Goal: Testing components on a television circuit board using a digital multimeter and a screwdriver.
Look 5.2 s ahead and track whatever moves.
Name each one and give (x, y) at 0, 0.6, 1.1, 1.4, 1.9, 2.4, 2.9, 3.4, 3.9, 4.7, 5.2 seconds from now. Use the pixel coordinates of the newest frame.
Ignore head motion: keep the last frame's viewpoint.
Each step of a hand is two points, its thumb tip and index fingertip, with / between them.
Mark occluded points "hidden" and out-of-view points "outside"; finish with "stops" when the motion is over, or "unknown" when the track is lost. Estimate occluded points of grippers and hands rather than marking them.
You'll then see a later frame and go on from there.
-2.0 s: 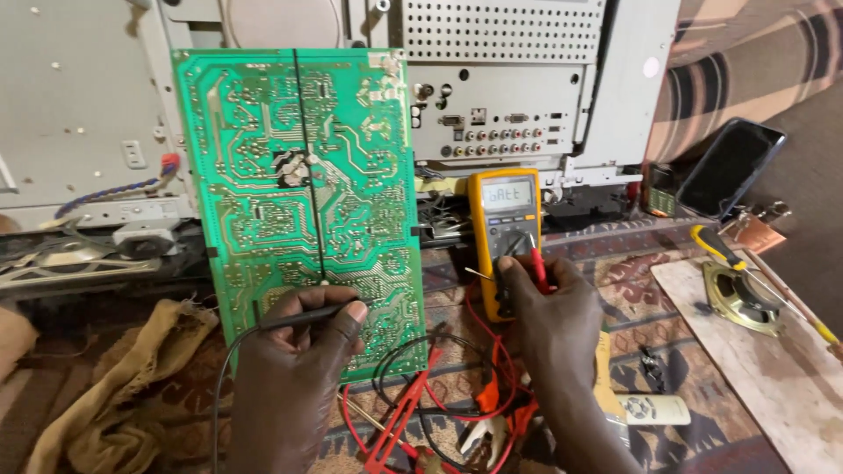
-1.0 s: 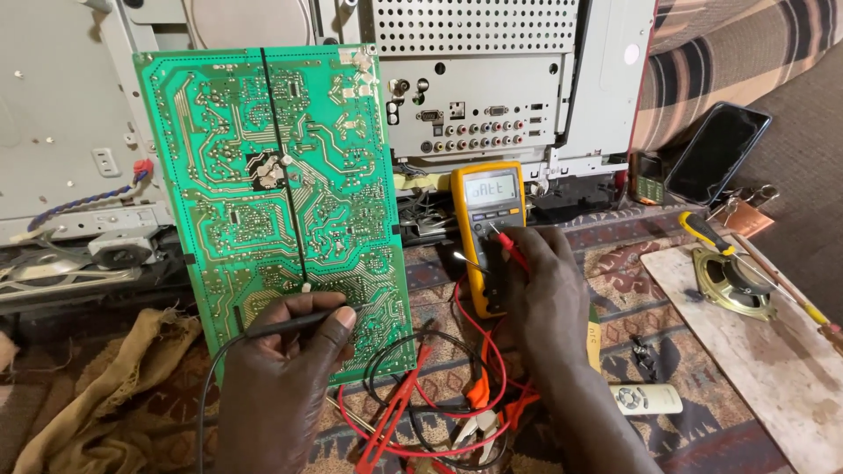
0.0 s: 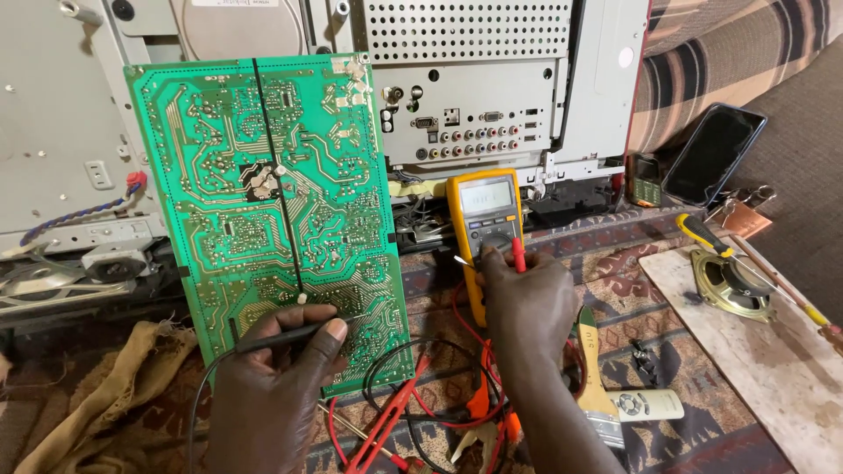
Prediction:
black multimeter probe: (283, 337) (279, 338) (277, 339) (276, 339) (273, 340) (272, 340) (273, 340) (274, 334) (277, 335) (273, 335) (362, 410)
red multimeter probe: (519, 255) (519, 258) (516, 258) (509, 252) (509, 253) (509, 253) (509, 252) (437, 254) (438, 300) (413, 318) (468, 314)
left hand: (337, 330)/(335, 316) (336, 329)/(335, 318) (334, 331)/(333, 318) (331, 331)/(329, 319) (329, 330)/(326, 316) (328, 331)/(325, 318) (330, 330)/(328, 318) (333, 328)/(328, 312) (333, 319)/(332, 310) (338, 328)/(331, 320) (337, 375)/(367, 356)
right hand: (487, 253)/(501, 269) (489, 253)/(503, 268) (488, 248)/(509, 261) (500, 249)/(506, 243) (493, 253)/(499, 243) (492, 253)/(496, 252) (493, 255)/(500, 245) (447, 239)/(446, 205) (439, 275)/(400, 269) (366, 310)/(387, 295) (497, 320)/(464, 336)

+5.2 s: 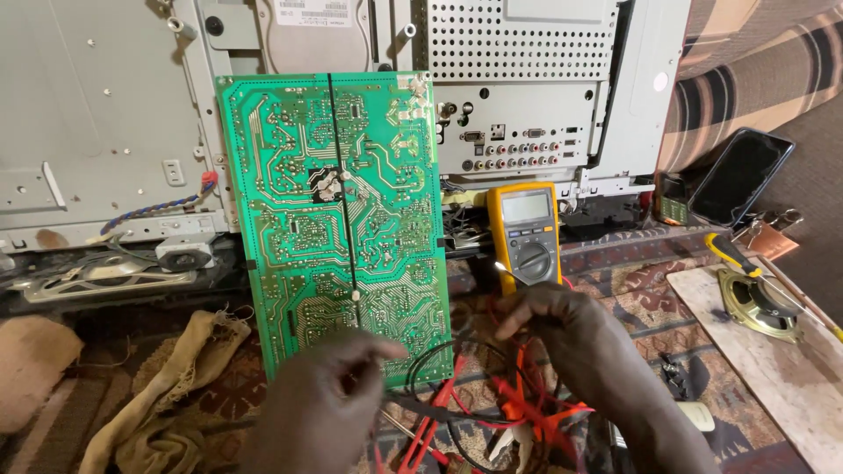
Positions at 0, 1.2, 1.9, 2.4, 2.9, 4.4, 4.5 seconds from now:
black multimeter probe: (408, 402) (386, 404) stops
red multimeter probe: (507, 316) hidden hidden hidden (478, 393) stops
green-handled screwdriver: (511, 276) (511, 276) (511, 276) (511, 276) (511, 276) (577, 325) (577, 323)
left hand: (376, 370)/(404, 354) (318, 306)/(240, 301) (324, 304)/(239, 303) (327, 304)/(246, 301) (306, 300)/(297, 311) (306, 302)/(245, 318) (306, 302)/(243, 320)
right hand: (531, 325)/(500, 338) (400, 297)/(459, 264) (396, 294)/(458, 262) (399, 294)/(455, 259) (424, 290)/(422, 280) (523, 264)/(496, 260) (516, 270)/(494, 265)

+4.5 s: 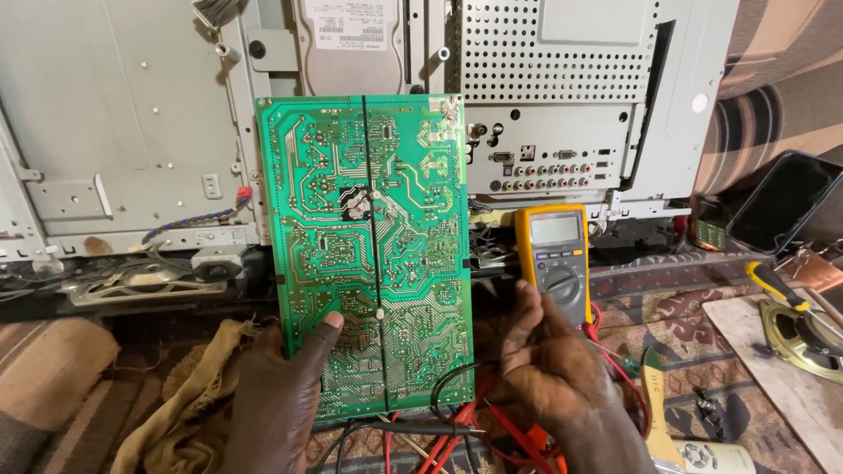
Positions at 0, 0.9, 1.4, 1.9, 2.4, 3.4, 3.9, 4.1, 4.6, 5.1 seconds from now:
green-handled screwdriver: (609, 352) (589, 314) (641, 330) (568, 312) (523, 305) (521, 299) (589, 300) (583, 295) (533, 312) (529, 332)
red plastic tweezers: (450, 437) (470, 419) (510, 430) (258, 284) (352, 296) (362, 296) (385, 328) (396, 327) (383, 378) (386, 371)
left hand: (333, 317)/(270, 330) (467, 435)/(441, 430) (481, 425)/(466, 426) (269, 310)/(273, 297) (351, 330)/(354, 322) (358, 330)/(347, 306) (365, 357)/(374, 350) (370, 360)/(383, 342) (350, 402)/(371, 395) (356, 397)/(368, 390)
right hand: (544, 291)/(520, 285) (511, 291)/(513, 303) (546, 296)/(527, 281) (457, 297)/(455, 299) (428, 311)/(429, 318) (423, 312)/(429, 314) (487, 285)/(479, 285) (477, 285)/(478, 285) (450, 340)/(452, 344) (445, 361)/(452, 364)

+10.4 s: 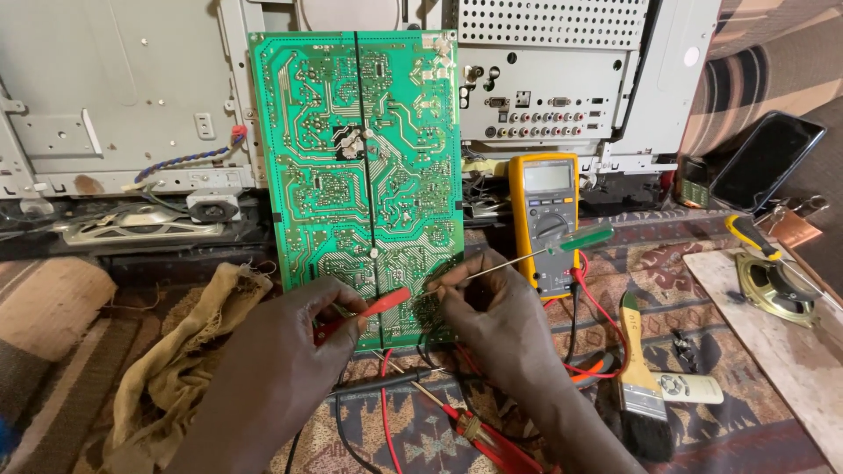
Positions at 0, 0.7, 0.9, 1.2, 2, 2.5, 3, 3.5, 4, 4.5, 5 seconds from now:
green-handled screwdriver: (529, 255) (519, 257) (521, 257) (525, 262) (556, 251) (525, 269) (526, 261) stops
red plastic tweezers: (381, 305) (382, 305) (380, 305) (382, 305) (388, 300) (385, 332) (382, 322) (379, 319) (379, 316) stops
left hand: (358, 325)/(367, 324) (360, 327)/(367, 326) (357, 325)/(366, 324) (359, 328)/(366, 326) (364, 314)/(370, 315) (347, 336)/(365, 345) (357, 332)/(366, 335) (356, 330)/(363, 331) (356, 327)/(363, 330) (355, 323)/(360, 326) (350, 322)/(357, 324)
right hand: (435, 290)/(446, 289) (433, 297)/(441, 294) (431, 299)/(438, 295) (434, 302)/(440, 298) (457, 276)/(473, 275) (438, 303)/(440, 301) (436, 300)/(438, 295) (431, 292)/(439, 293) stops

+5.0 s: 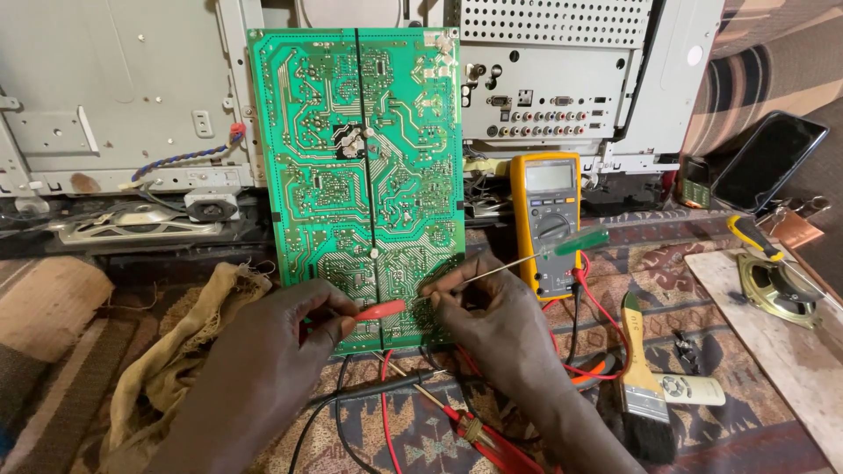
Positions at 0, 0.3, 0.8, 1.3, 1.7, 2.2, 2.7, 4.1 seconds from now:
green-handled screwdriver: (526, 258) (524, 263) (514, 266) (511, 264) (528, 257) (528, 259) (527, 264) (546, 251)
red plastic tweezers: (375, 312) (375, 312) (377, 311) (378, 311) (375, 312) (380, 312) (380, 311) (354, 267)
left hand: (350, 323)/(357, 325) (353, 324)/(358, 325) (351, 324)/(356, 327) (354, 325)/(357, 328) (352, 325)/(355, 330) (357, 324)/(360, 325) (355, 324)/(361, 327) (328, 283)/(332, 281)
right hand: (429, 294)/(437, 294) (431, 298)/(438, 298) (434, 305)/(434, 298) (437, 302)/(434, 299) (440, 296)/(441, 294) (442, 296)/(445, 295) (432, 298)/(438, 296) (445, 282)/(456, 285)

